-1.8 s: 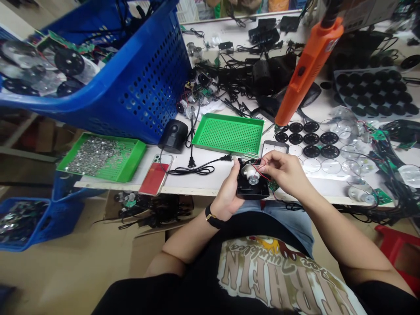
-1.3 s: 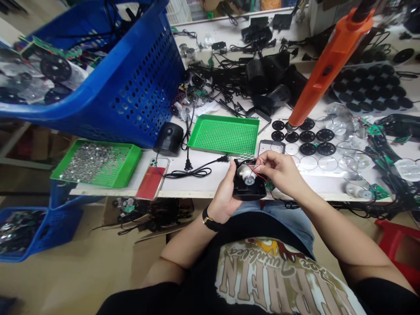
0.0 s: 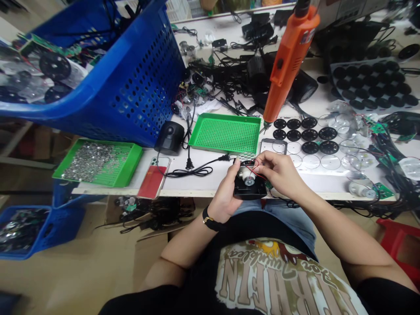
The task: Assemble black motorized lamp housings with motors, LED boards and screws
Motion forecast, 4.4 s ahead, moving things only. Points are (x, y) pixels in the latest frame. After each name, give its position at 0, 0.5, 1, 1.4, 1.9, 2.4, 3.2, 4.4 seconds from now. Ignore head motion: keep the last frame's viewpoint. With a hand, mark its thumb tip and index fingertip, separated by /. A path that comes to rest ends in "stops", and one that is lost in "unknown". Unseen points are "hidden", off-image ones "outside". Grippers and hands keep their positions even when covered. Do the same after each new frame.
left hand: (242, 157)/(250, 161) (240, 157)/(250, 160) (240, 156)/(250, 159) (244, 156)/(251, 158) (244, 158)/(250, 160) (244, 160)/(249, 161) (240, 153)/(251, 158) (233, 149)/(251, 155)

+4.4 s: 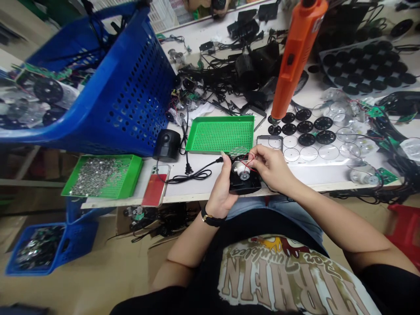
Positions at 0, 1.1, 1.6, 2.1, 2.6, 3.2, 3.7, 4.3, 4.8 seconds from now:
motor assembly with wired circuit board: (242, 171) (244, 170) (243, 171) (244, 171) (245, 173) (246, 175) (247, 179) (243, 176) (244, 176)
left hand: (226, 149)/(246, 153) (235, 149)/(249, 152) (233, 149)/(248, 152) (239, 151)/(248, 156) (242, 156)/(245, 160) (239, 161)/(240, 158) (246, 173)/(234, 158) (231, 161)/(241, 161) (237, 162)/(244, 165)
right hand: (250, 161)/(250, 162) (253, 163)/(253, 164) (252, 163)/(252, 166) (251, 164)/(251, 165) (254, 166)/(253, 167) (254, 167)/(258, 163) (256, 177)/(255, 164) (281, 185)/(273, 177) (256, 178)/(255, 182)

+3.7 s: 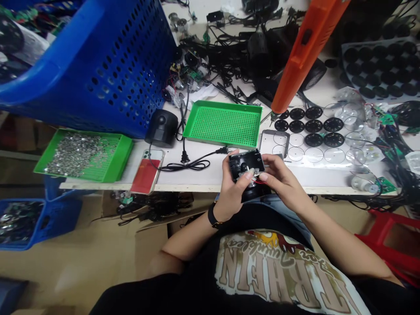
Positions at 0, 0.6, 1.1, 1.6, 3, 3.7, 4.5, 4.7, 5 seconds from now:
black lamp housing half: (249, 172) (247, 175) (250, 176) (245, 174) (242, 166) (238, 167) (234, 168) (233, 169) (234, 164)
motor assembly with wired circuit board: (251, 176) (246, 172) (248, 172) (244, 173) (242, 168) (244, 173) (240, 173) (240, 173) (237, 168)
left hand: (252, 170)/(237, 152) (235, 155)/(245, 156) (241, 157)/(249, 160) (236, 157)/(244, 150) (242, 171)/(233, 143) unknown
right hand: (261, 175)/(260, 161) (286, 186)/(278, 176) (261, 177)/(259, 180) (258, 184)/(253, 187) (279, 193)/(272, 187) (269, 183)/(265, 186) (264, 180)/(261, 186) (262, 179)/(259, 185) (264, 188)/(253, 183)

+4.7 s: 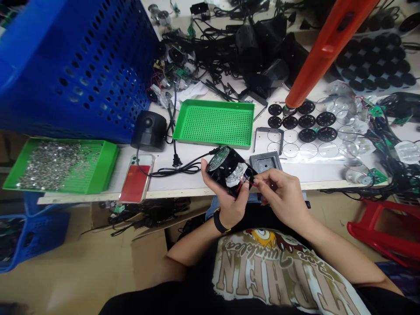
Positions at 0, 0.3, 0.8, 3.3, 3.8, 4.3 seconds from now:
black lamp housing half: (228, 171) (229, 165) (229, 163) hidden hidden (250, 162)
motor assembly with wired circuit board: (235, 175) (232, 170) (231, 166) hidden hidden (252, 164)
left hand: (252, 181)/(203, 160) (250, 178)/(208, 149) (242, 176)/(218, 145) unknown
right hand: (258, 180)/(256, 186) (261, 188)/(250, 184) (269, 184)/(263, 173) outside outside unknown

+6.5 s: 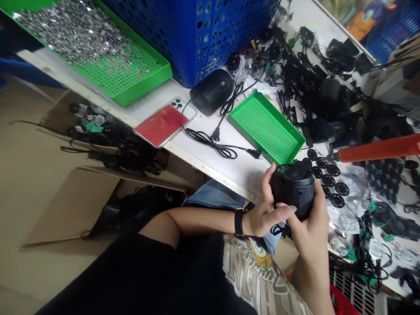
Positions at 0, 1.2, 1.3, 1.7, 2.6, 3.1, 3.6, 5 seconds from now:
black lamp housing half: (278, 186) (281, 190) (281, 189) (280, 191) (270, 178) (266, 173) (260, 191) (252, 200)
black lamp housing cover half: (298, 190) (304, 196) (304, 196) (300, 193) (288, 181) (279, 175) (280, 199) (267, 204)
orange electric screwdriver: (382, 149) (382, 149) (382, 149) (382, 149) (382, 149) (382, 149) (382, 149) outside
left hand: (290, 207)/(274, 162) (278, 185)/(278, 165) (278, 185)/(279, 165) (277, 183)/(278, 165) (296, 190)/(281, 165) (280, 176)/(282, 175) (278, 217)/(277, 191) (272, 216)/(267, 185)
right hand: (278, 204)/(310, 175) (282, 206)/(323, 173) (281, 206)/(322, 173) (281, 205)/(314, 171) (315, 193)/(311, 171) (284, 206)/(287, 209) (305, 210)/(301, 189) (388, 153)/(399, 145)

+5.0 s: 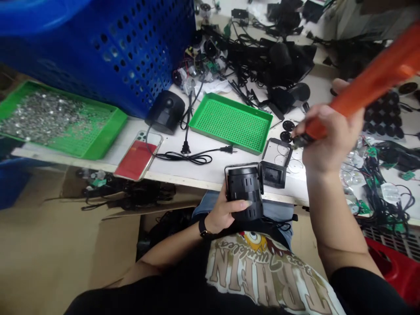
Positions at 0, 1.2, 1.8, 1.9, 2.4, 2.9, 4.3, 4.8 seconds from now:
black lamp housing half: (231, 194) (232, 174) (238, 175) (239, 176) (241, 184) (248, 190) (242, 191) (233, 183)
black lamp housing cover half: (245, 192) (245, 173) (250, 172) (251, 173) (254, 182) (260, 189) (257, 193) (247, 183)
orange electric screwdriver: (367, 88) (364, 148) (339, 201) (329, 203) (330, 201) hidden (379, 190) (390, 202)
left hand: (249, 202)/(245, 174) (255, 176)/(247, 163) (261, 178)/(247, 167) (262, 180)/(246, 168) (263, 188)/(247, 171) (272, 200)/(254, 178) (266, 201)/(250, 180) (253, 189)/(242, 171)
right hand: (319, 101)/(330, 88) (295, 160)/(293, 154) (338, 199)/(328, 175) (308, 201)/(301, 182) (328, 201)/(311, 189) unknown

